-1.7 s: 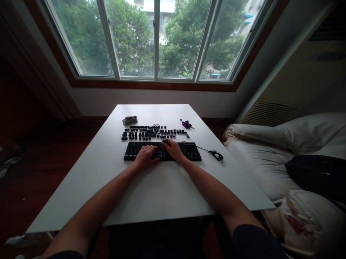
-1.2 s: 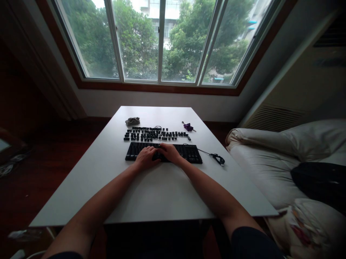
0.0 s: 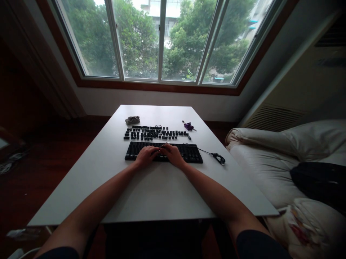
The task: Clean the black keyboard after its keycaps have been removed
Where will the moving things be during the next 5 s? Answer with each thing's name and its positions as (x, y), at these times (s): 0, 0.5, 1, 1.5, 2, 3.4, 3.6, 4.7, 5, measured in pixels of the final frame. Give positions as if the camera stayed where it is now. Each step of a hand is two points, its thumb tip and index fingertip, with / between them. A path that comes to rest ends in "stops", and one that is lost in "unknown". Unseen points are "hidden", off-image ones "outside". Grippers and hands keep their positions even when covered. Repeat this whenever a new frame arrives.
black keycap: hidden (161, 150) (153, 143) (154, 136) (155, 136) hidden hidden hidden hidden
left hand: (158, 153)/(160, 152) (158, 151)/(160, 152) (154, 144)/(155, 141) (155, 139)/(156, 138) (156, 137)/(156, 137) (158, 149)/(160, 149) (158, 149)/(160, 149) (161, 153)/(162, 151) (161, 151)/(162, 152)
right hand: (161, 150)/(161, 151) (164, 147)/(163, 148) (163, 148)/(164, 148) (163, 148)/(163, 149) (166, 144)/(164, 145) (166, 149)/(165, 149) stops

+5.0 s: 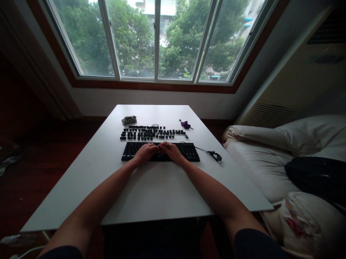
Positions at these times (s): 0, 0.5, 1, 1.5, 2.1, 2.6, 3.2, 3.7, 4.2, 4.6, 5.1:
black keycap: hidden (159, 146) (158, 146) (159, 146) (158, 146) (158, 146) (155, 143) (149, 135) (156, 137) (157, 136) hidden
left hand: (157, 150)/(159, 152) (157, 148)/(158, 151) (155, 148)/(158, 150) (156, 150)/(159, 147) (157, 150)/(160, 149) (155, 148)/(158, 147) (153, 145)/(155, 142) (150, 137)/(150, 134) (157, 139)/(157, 138) stops
right hand: (161, 147)/(159, 148) (164, 143)/(162, 144) (164, 143)/(162, 144) (164, 143)/(162, 144) (161, 146)/(159, 146) (161, 145)/(160, 146) (166, 141)/(165, 143) stops

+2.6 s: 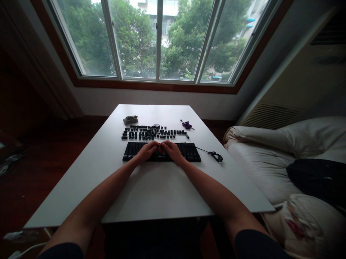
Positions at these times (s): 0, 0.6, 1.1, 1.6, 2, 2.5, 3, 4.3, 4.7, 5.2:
black keycap: (159, 145) (156, 143) (151, 135) (158, 137) (158, 136) hidden hidden hidden hidden hidden
left hand: (157, 147)/(159, 146) (155, 144)/(157, 142) (151, 137)/(151, 134) (158, 139)/(159, 138) (158, 139)/(159, 138) (157, 138)/(157, 137) (159, 147)/(160, 145) (153, 146)/(152, 145) (157, 149)/(159, 146) (160, 150)/(161, 147)
right hand: (162, 145)/(161, 145) (168, 141)/(166, 143) (167, 142)/(166, 145) (166, 143)/(165, 145) (166, 143)/(165, 145) (166, 143)/(165, 144) (168, 140)/(169, 140) (165, 143)/(166, 145) (166, 143)/(165, 142) (167, 141)/(167, 141)

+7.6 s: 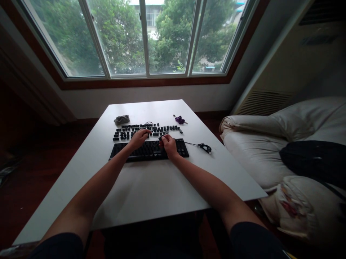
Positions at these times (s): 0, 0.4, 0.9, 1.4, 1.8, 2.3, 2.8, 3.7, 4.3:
left hand: (147, 135)/(151, 134) (151, 138)/(155, 134) (150, 136)/(151, 133) (146, 133)/(147, 130) (148, 134)/(149, 130) (151, 136)/(153, 135) (151, 137)/(153, 135) (151, 142)/(152, 142) (154, 155)/(154, 152)

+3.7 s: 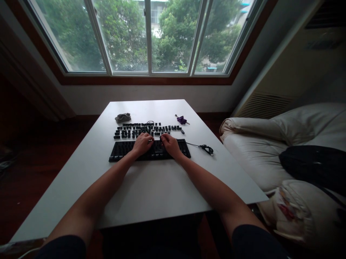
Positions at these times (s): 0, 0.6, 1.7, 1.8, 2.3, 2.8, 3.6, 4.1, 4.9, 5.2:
wire keycap puller: (161, 137) (162, 139) (164, 141) (163, 141) (163, 143) (160, 144) (160, 145) (161, 148) (164, 143) (168, 138)
black keycap: hidden hidden hidden hidden hidden hidden hidden (157, 148) (156, 143) (154, 138)
left hand: (153, 142)/(155, 142) (156, 155)/(157, 152) (156, 154)/(156, 152) (156, 154)/(156, 152) (157, 154)/(157, 152) (157, 154)/(157, 152) (157, 154)/(156, 152) (157, 151)/(157, 150) (156, 145)/(157, 145) (154, 140)/(155, 139)
right hand: (162, 138)/(160, 139) (165, 136)/(163, 136) (163, 139)/(164, 143) (163, 139)/(164, 143) (163, 141)/(164, 144) (159, 143)/(160, 144) (161, 142)/(160, 145) (165, 138)/(164, 144) (170, 136)/(167, 139) (173, 135)/(170, 137)

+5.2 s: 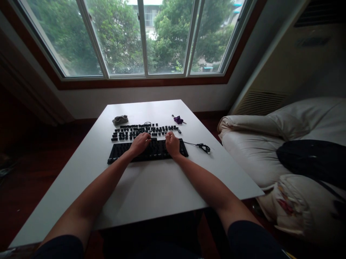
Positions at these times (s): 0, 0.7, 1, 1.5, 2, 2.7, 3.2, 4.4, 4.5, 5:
wire keycap puller: (164, 138) (163, 136) (163, 136) (162, 136) (158, 138) (160, 138) (167, 138) (165, 146) (165, 146) (169, 142)
left hand: (151, 140)/(151, 139) (153, 137)/(153, 136) (153, 137)/(153, 135) (154, 138)/(155, 137) (157, 142)/(157, 141) (159, 144)/(157, 147) (164, 156)/(162, 153) stops
right hand: (168, 134)/(166, 137) (166, 135)/(164, 138) (166, 135)/(164, 138) (165, 134)/(163, 135) (159, 136)/(159, 137) (162, 139)/(159, 134) (168, 138)/(166, 139) (168, 148)/(164, 147) (168, 148)/(165, 147) (169, 141)/(170, 140)

